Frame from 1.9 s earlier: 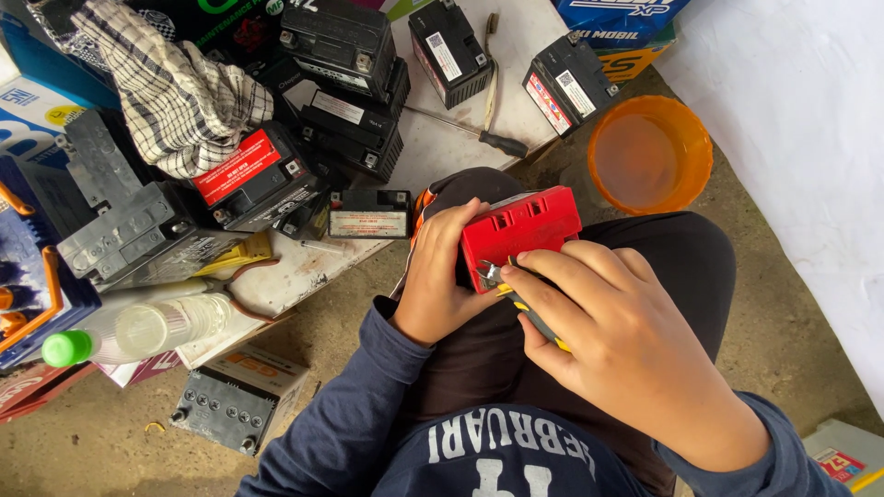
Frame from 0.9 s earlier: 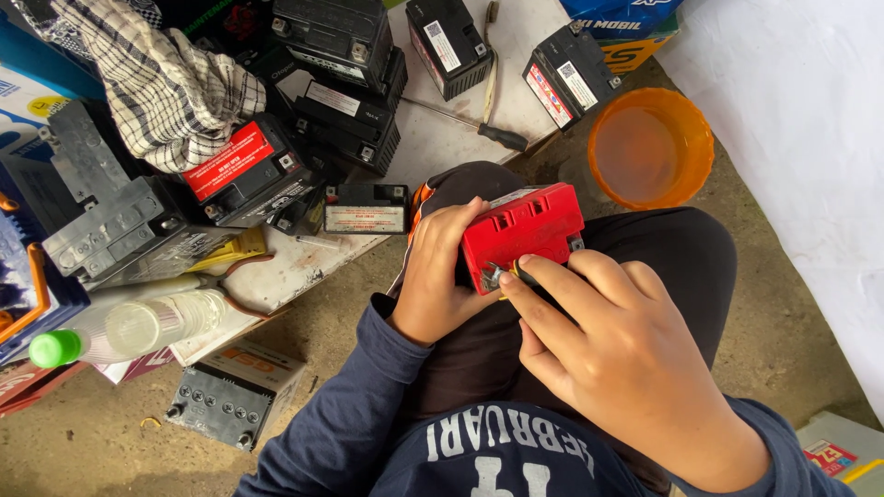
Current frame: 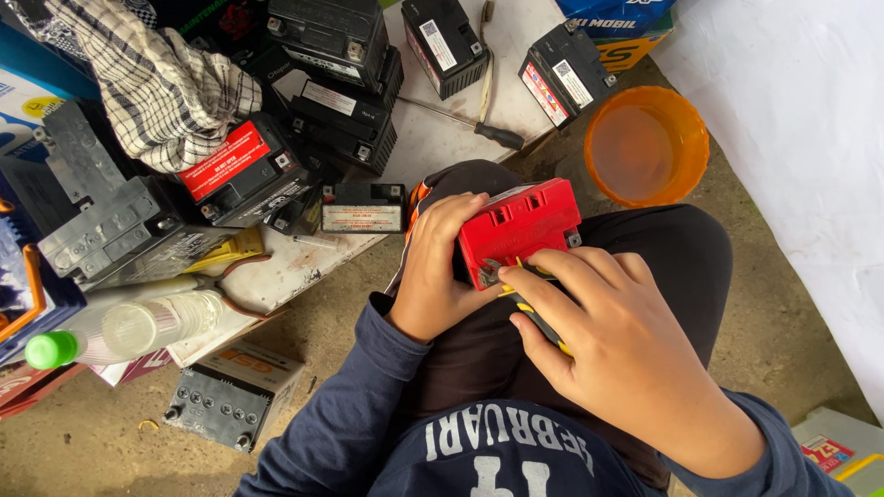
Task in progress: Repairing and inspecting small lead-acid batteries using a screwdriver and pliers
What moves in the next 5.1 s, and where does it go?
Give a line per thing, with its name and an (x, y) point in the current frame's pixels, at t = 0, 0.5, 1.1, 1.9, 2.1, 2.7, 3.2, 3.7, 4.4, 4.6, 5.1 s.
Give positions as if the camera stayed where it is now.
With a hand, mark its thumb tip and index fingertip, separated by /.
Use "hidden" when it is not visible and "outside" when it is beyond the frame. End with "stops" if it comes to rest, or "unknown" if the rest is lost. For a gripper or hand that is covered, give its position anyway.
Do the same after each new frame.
red-topped small battery: (519, 229) (508, 224) (493, 218) (501, 220) (504, 221) (508, 221) (515, 221) (513, 220) (485, 210) (489, 205) (494, 216)
yellow and black pliers: (529, 306) (537, 303) (532, 311) (535, 320) (539, 323) (527, 307) (541, 306) (538, 304) (562, 262) (536, 247) (556, 250)
left hand: (519, 280)/(481, 202) (505, 266)/(466, 217) (489, 256)/(462, 240) (492, 254)/(478, 241) (495, 256)/(487, 245) (497, 252)/(492, 241) (500, 252)/(497, 228) (498, 248)/(493, 224) (486, 252)/(441, 199) (518, 270)/(448, 206) (519, 282)/(448, 150)
right hand: (518, 312)/(505, 277) (519, 315)/(517, 271) (520, 319)/(516, 281) (519, 320)/(517, 286) (521, 326)/(520, 289) (534, 315)/(517, 292) (544, 310)/(529, 307) (544, 305)/(528, 300) (514, 283)/(554, 230) (495, 261)/(532, 210) (520, 275)/(545, 214)

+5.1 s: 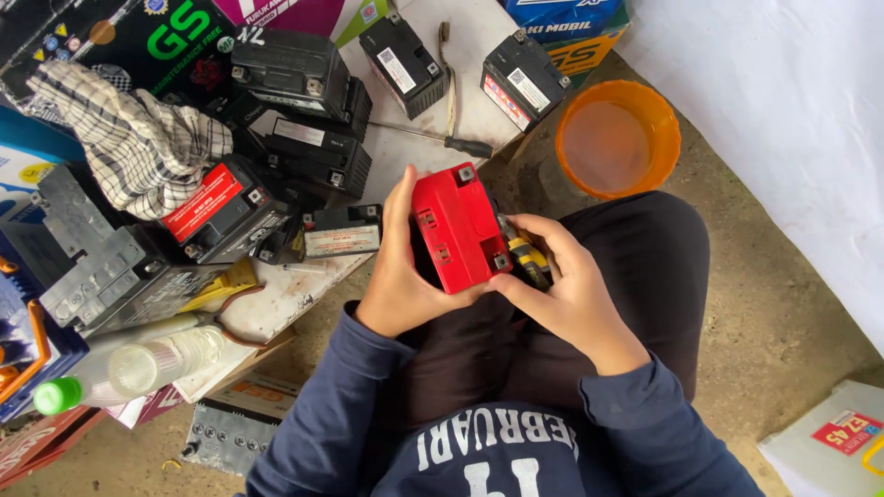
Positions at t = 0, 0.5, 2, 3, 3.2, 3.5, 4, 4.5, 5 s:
red-topped small battery: (459, 228) (455, 233) (471, 249) (463, 243) (460, 241) (461, 240) (463, 241) (464, 245) (453, 246)
yellow and black pliers: (524, 253) (548, 291) (556, 293) (557, 306) (580, 301) (611, 279) (565, 293) (508, 219) (512, 173)
left hand: (491, 287)/(404, 171) (499, 273)/(394, 206) (503, 277)/(435, 235) (502, 281)/(409, 217) (502, 283)/(404, 214) (504, 279)/(404, 211) (501, 277)/(393, 213) (502, 284)/(406, 217) (463, 314)/(418, 169)
right hand: (491, 281)/(509, 219) (527, 325)/(536, 260) (546, 318)/(529, 291) (553, 322)/(547, 285) (577, 310)/(585, 287) (634, 270)/(616, 250) (535, 292)/(530, 263) (513, 227)/(502, 193) (508, 194)/(470, 172)

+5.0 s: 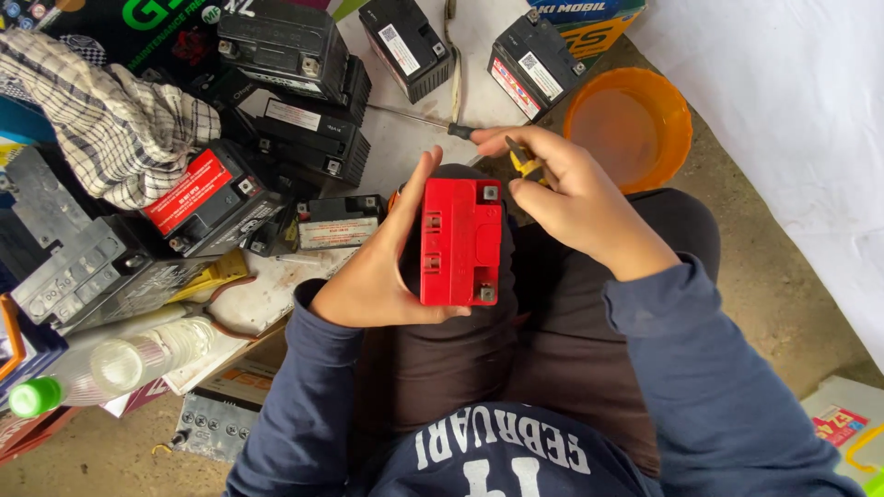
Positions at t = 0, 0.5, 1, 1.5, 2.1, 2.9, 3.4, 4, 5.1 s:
red-topped small battery: (460, 242) (462, 245) (469, 246) (466, 243) (473, 241) (479, 245) (483, 247) (486, 249) (491, 252)
yellow and black pliers: (526, 164) (540, 256) (560, 264) (555, 241) (561, 240) (563, 270) (566, 271) (565, 263) (570, 254)
left hand: (468, 314)/(424, 157) (432, 308)/(383, 221) (485, 294)/(418, 237) (479, 291)/(413, 236) (490, 280)/(429, 226) (497, 285)/(438, 236) (503, 291)/(443, 241) (509, 295)/(449, 243) (519, 301)/(464, 249)
right hand: (521, 187)/(480, 161) (524, 266)/(515, 213) (541, 268)/(555, 237) (560, 238)/(539, 212) (570, 266)/(544, 184) (560, 274)/(551, 229) (567, 277)/(556, 231) (569, 273)/(559, 225) (576, 267)/(557, 221)

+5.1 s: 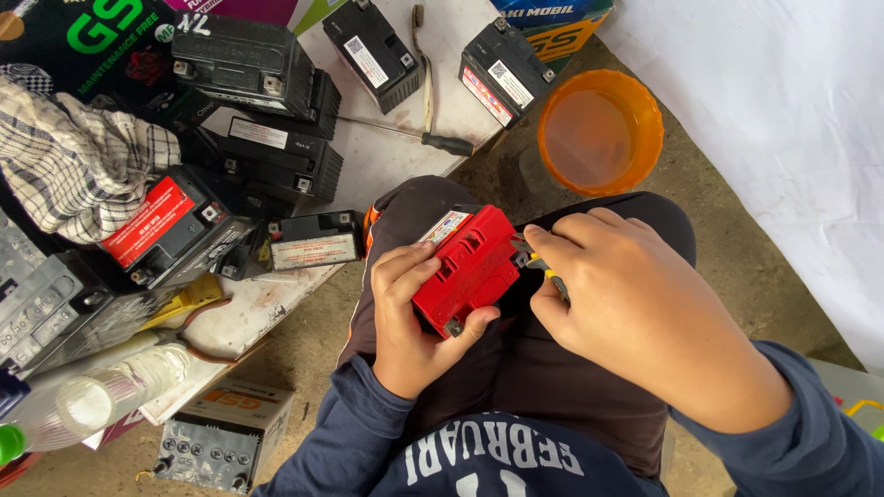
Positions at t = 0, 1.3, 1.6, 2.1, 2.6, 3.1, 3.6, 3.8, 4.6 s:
yellow and black pliers: (543, 266) (536, 253) (538, 264) (538, 253) (548, 251) (553, 252) (553, 254) (552, 267) (544, 267)
left hand: (494, 316)/(435, 267) (499, 317)/(423, 255) (491, 309)/(426, 260) (494, 310)/(432, 262) (494, 311)/(434, 263) (493, 312)/(435, 261) (489, 311)/(432, 261) (481, 308)/(412, 257) (486, 311)/(417, 257)
right hand: (549, 279)/(528, 233) (556, 275)/(530, 225) (550, 276)/(558, 274) (553, 262)/(568, 268) (554, 261)/(558, 252) (551, 264)/(542, 236) (553, 263)/(541, 238) (548, 269)/(533, 234) (535, 276)/(538, 230)

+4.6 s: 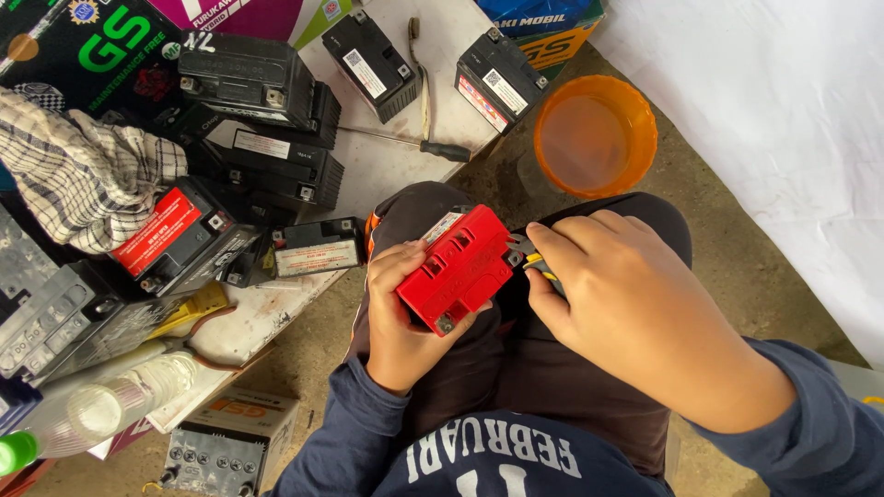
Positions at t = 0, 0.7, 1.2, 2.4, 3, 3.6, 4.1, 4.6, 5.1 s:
yellow and black pliers: (540, 265) (532, 253) (532, 254) (517, 244) (519, 245) (520, 245) (537, 242) (469, 334) (461, 330)
left hand: (486, 310)/(418, 258) (484, 311)/(416, 260) (482, 309)/(411, 259) (482, 309)/(415, 258) (489, 311)/(434, 262) (493, 306)/(436, 258) (481, 303)/(411, 253) (472, 298)/(420, 253) (470, 297)/(420, 257)
right hand: (532, 274)/(534, 230) (534, 267)/(530, 226) (541, 261)/(527, 230) (552, 254)/(526, 227) (545, 256)/(540, 241) (539, 267)/(532, 232) (525, 261)/(530, 220) (466, 340)/(462, 313) (465, 339)/(456, 314)

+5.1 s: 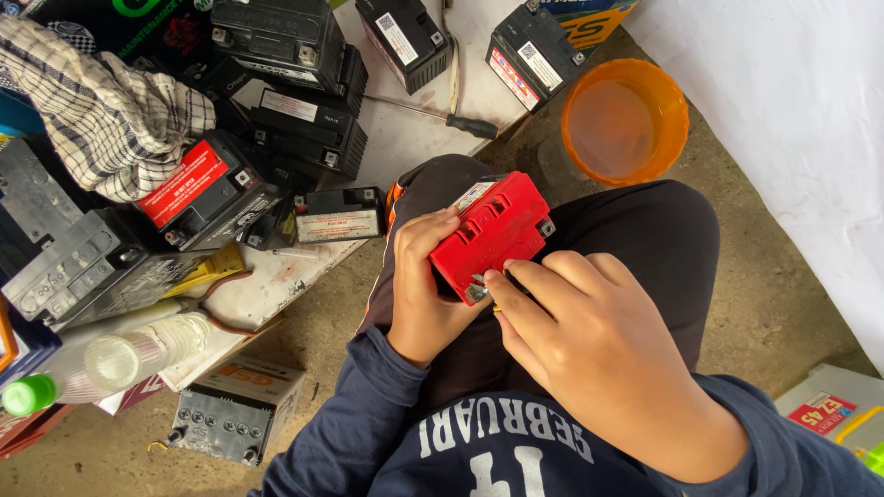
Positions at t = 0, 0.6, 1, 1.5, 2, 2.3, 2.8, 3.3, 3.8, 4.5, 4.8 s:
yellow and black pliers: (493, 300) (485, 284) (484, 281) (480, 276) (478, 277) (479, 283) (478, 291) (484, 311) (489, 314) (504, 307) (536, 280)
right hand: (496, 309)/(490, 283) (502, 304)/(494, 285) (500, 296)/(505, 293) (501, 287)/(483, 271) (498, 298)/(477, 277) (499, 319)/(477, 282) (486, 324)/(481, 283) (483, 323)/(487, 289) (483, 316)/(490, 283) (497, 318)/(498, 283) (524, 299)/(530, 256)

